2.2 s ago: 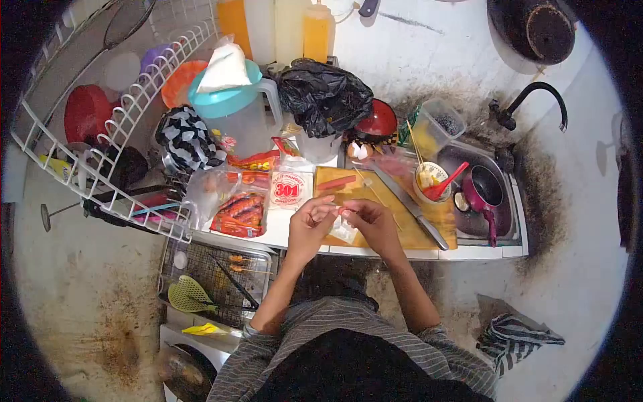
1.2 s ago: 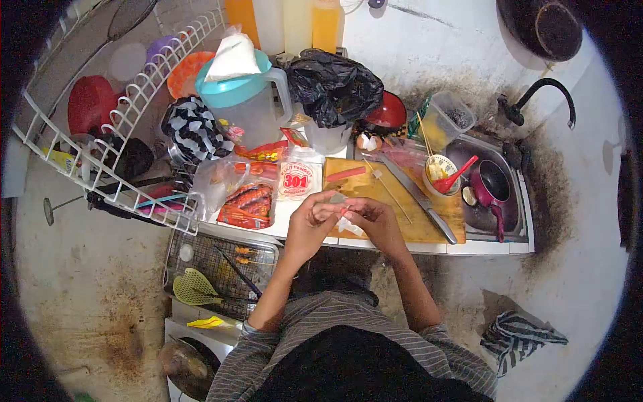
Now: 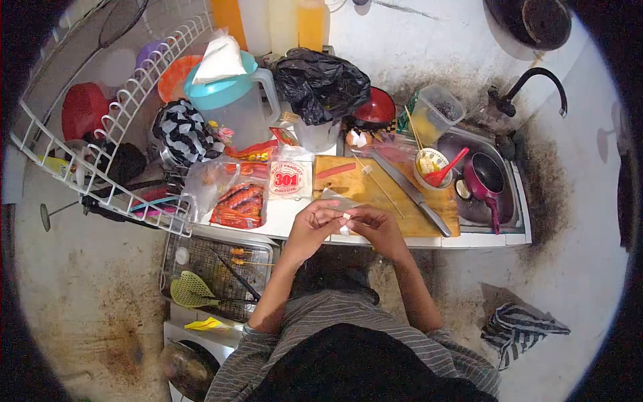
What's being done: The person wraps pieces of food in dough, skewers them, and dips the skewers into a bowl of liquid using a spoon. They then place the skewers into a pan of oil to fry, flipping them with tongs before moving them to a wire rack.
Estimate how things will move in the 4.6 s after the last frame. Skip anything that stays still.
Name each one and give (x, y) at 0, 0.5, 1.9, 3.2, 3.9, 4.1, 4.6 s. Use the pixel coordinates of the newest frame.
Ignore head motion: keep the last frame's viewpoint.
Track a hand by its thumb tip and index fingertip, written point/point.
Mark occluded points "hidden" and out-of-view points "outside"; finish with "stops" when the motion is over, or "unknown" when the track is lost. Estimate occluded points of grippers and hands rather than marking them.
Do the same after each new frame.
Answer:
first white dough strip with sausage filling: (346, 218) (364, 220) (370, 226) (366, 230) (364, 228) (359, 225) (336, 212)
left hand: (342, 220)/(339, 201) (358, 218)/(355, 201) (367, 231)/(367, 213) (362, 234)/(361, 215) (361, 233)/(364, 223) (357, 230)/(361, 220) (335, 216)/(339, 207)
right hand: (351, 223)/(347, 213) (371, 222)/(368, 214) (375, 226)/(371, 220) (375, 227)/(370, 224) (371, 231)/(378, 214) (366, 230)/(374, 209) (381, 188)/(383, 182)

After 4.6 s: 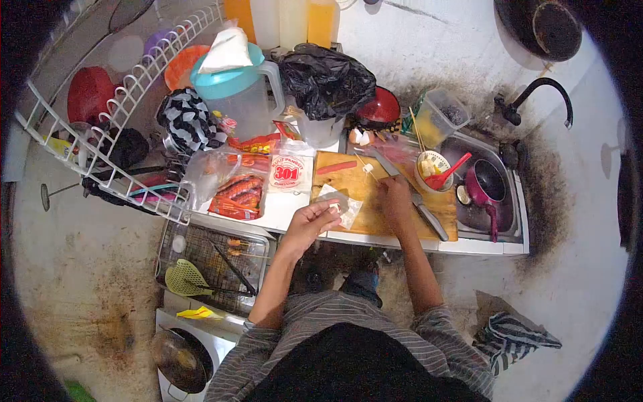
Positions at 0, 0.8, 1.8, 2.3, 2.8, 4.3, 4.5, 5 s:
bamboo skewer with wrapped pieces: (380, 185) (385, 226) (367, 221) (366, 221) (366, 223) (382, 182) stops
first white dough strip with sausage filling: (334, 208) (325, 195) (328, 189) (332, 189) (338, 198) (364, 158) stops
left hand: (333, 212)/(338, 204) (324, 196)/(330, 186) (324, 191)/(327, 179) (323, 188)/(333, 184) (334, 195)/(339, 190) (320, 181)/(323, 188) (329, 182)/(328, 190) (351, 167)/(350, 157)
right hand: (381, 188)/(384, 181) (391, 232)/(390, 227) (375, 233)/(375, 225) (373, 231)/(371, 224) (370, 231)/(369, 224) (383, 178)/(383, 176) (390, 180)/(390, 178) (421, 213)/(427, 200)

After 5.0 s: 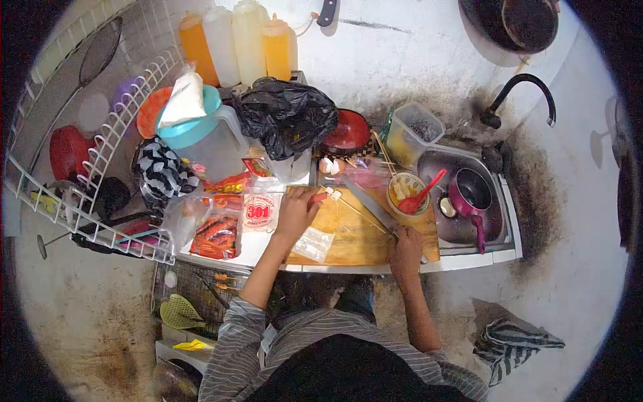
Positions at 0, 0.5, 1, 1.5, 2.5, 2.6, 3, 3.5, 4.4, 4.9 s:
large kitchen knife with gray handle: (385, 218) (382, 227) (363, 243) (362, 242) (376, 247) (378, 250) (365, 252) (342, 243) (345, 233) (351, 233)
long pink sausage strip: (315, 198) (312, 200) (310, 201) (309, 203) (308, 200) (307, 198) (301, 204) stops
left hand: (317, 202)/(316, 192) (318, 206)/(320, 198) (319, 205)/(317, 201) (318, 204)/(315, 202) (314, 201)/(312, 194) (313, 199)/(312, 190) (320, 247)/(310, 231) (318, 251)/(299, 234) (316, 248)/(298, 227) (306, 240)/(300, 220)
right hand: (395, 240)/(400, 226) (396, 249)/(403, 240) (379, 267)/(384, 256) (384, 266)/(385, 251) (400, 255)/(399, 250) (404, 261)/(402, 258) (394, 279)/(396, 266) (378, 262)/(374, 248) (395, 259)/(379, 241) (394, 262)/(383, 244)

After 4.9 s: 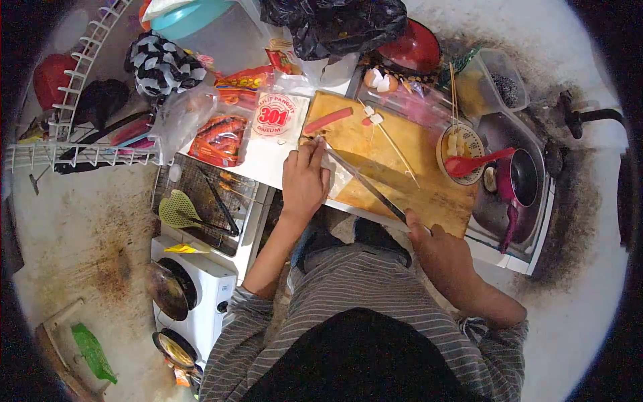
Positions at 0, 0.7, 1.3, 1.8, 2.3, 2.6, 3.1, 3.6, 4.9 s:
large kitchen knife with gray handle: (380, 196) (406, 224) (412, 195) (416, 191) (406, 217) stops
second white dough strip: (340, 164) (340, 164) (353, 168) (360, 163) (339, 156) (322, 153) (338, 176) (335, 178) (334, 190)
small pink sausage slice: (367, 122) (367, 122) (367, 122) (367, 122) (367, 118) (360, 117) (348, 161) (341, 162) (339, 183)
left hand: (322, 168)/(321, 141) (325, 169)/(322, 142) (351, 174)/(352, 158) (356, 171)/(355, 163) (331, 171)/(328, 144) (314, 167)/(311, 143) (331, 180)/(326, 151) (325, 184)/(322, 152) (323, 199)/(324, 164)
right hand: (417, 240)/(413, 213) (451, 277)/(440, 243) (439, 237)/(435, 217) (434, 219)/(435, 201) (377, 130)/(372, 123) (363, 134)/(361, 127) (346, 180)/(346, 167) (339, 180)/(339, 166) (332, 210)/(333, 190)

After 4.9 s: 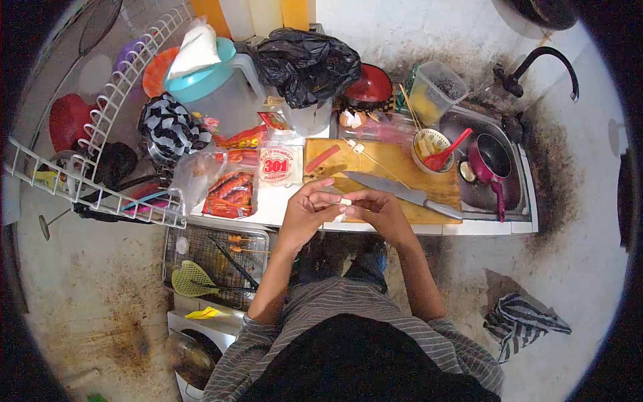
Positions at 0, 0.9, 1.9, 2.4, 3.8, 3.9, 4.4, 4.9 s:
second white dough strip: (344, 206) (349, 215) (348, 215) (350, 220) (358, 223) (357, 223) (351, 214) (326, 203)
small pink sausage slice: (345, 203) (349, 212) (347, 209) (348, 216) hidden hidden hidden hidden
left hand: (339, 207)/(332, 182) (343, 210)/(340, 191) (344, 215)/(340, 196) (347, 220)/(343, 206) (353, 229)/(356, 214) (353, 229)/(357, 215) (348, 220)/(349, 207) (324, 210)/(329, 200)
right hand: (349, 212)/(345, 199) (354, 215)/(352, 206) (350, 219)/(347, 221) (355, 220)/(349, 220) (364, 226)/(360, 211) (365, 225)/(362, 210) (361, 219)/(364, 204) (363, 176)/(366, 170)

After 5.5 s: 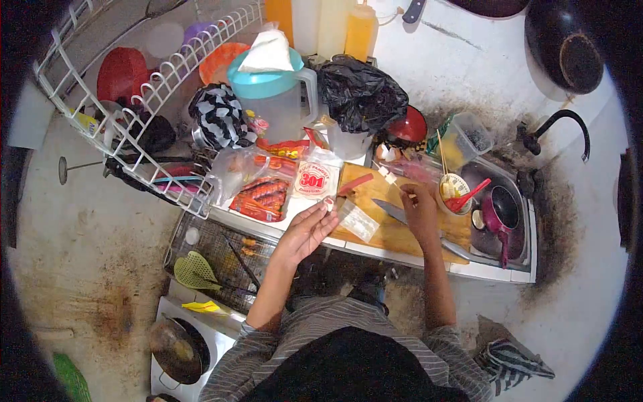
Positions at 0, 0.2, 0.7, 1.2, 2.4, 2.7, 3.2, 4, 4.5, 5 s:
bamboo skewer with wrapped pieces: (406, 193) (389, 222) (375, 235) (374, 235) (372, 241) (372, 238) (381, 235) (412, 228) (432, 213) (448, 206)
first white dough strip with sausage filling: (384, 172) (363, 201) (354, 219) (352, 220) (355, 224) (355, 222) (366, 216) (403, 202) (425, 189) (443, 185)
second white dough strip: (330, 204) (329, 199) (334, 199) (334, 202) (345, 210) (349, 211) (360, 206) (401, 192) (423, 180) (441, 175)
small pink sausage slice: (330, 204) (329, 199) (334, 199) (334, 201) (346, 208) (350, 209) hidden hidden hidden hidden
left hand: (321, 209)/(329, 202) (322, 205)/(330, 198) (326, 204)/(334, 198) (326, 207)/(335, 200) (337, 209)/(344, 205) (342, 208)/(349, 206) (359, 212)/(363, 208) (415, 219)/(416, 218) (442, 202)/(441, 203) (457, 201)/(457, 201)
right hand: (405, 194)/(404, 190) (389, 226)/(389, 221) (379, 242)/(379, 237) (380, 244)/(380, 238) (380, 245)/(382, 243) (380, 245)/(381, 242) (384, 243)/(383, 241) (418, 236)/(416, 237) (440, 223)/(437, 222) (456, 218)/(453, 216)

